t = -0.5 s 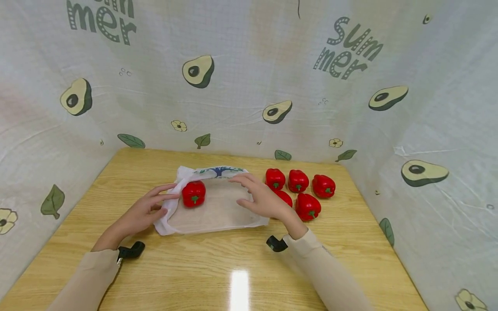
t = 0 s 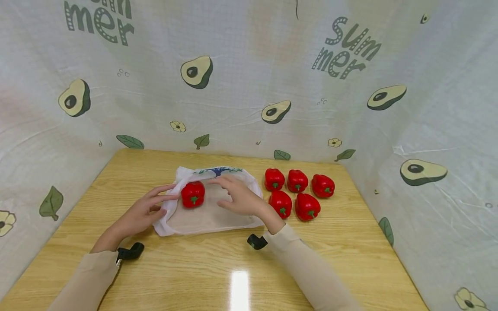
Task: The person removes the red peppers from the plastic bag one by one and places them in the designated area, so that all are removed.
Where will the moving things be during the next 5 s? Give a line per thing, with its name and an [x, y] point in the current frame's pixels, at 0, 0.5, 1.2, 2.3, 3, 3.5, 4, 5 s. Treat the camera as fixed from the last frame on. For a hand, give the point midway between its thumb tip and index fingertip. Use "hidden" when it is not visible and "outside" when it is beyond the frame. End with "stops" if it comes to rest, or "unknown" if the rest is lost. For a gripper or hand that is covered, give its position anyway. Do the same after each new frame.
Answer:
red bell pepper: [193, 194] [193, 194] [193, 194] [193, 197] [203, 200] [224, 198] [241, 196] [293, 189]
right hand: [211, 194] [201, 195] [193, 194] [191, 195] [203, 198] [224, 200] [242, 199] [298, 195]

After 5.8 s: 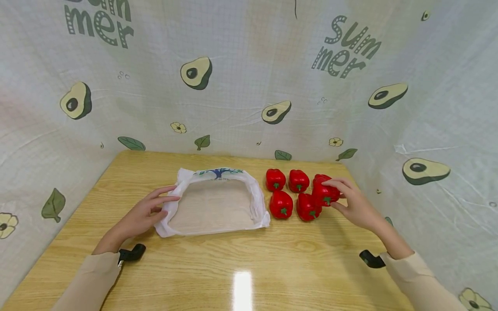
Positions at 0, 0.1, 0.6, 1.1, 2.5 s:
red bell pepper: [326, 192] [329, 194] [337, 197] [338, 204] [336, 210]
right hand: [331, 197] [335, 198] [343, 201] [345, 208] [343, 212]

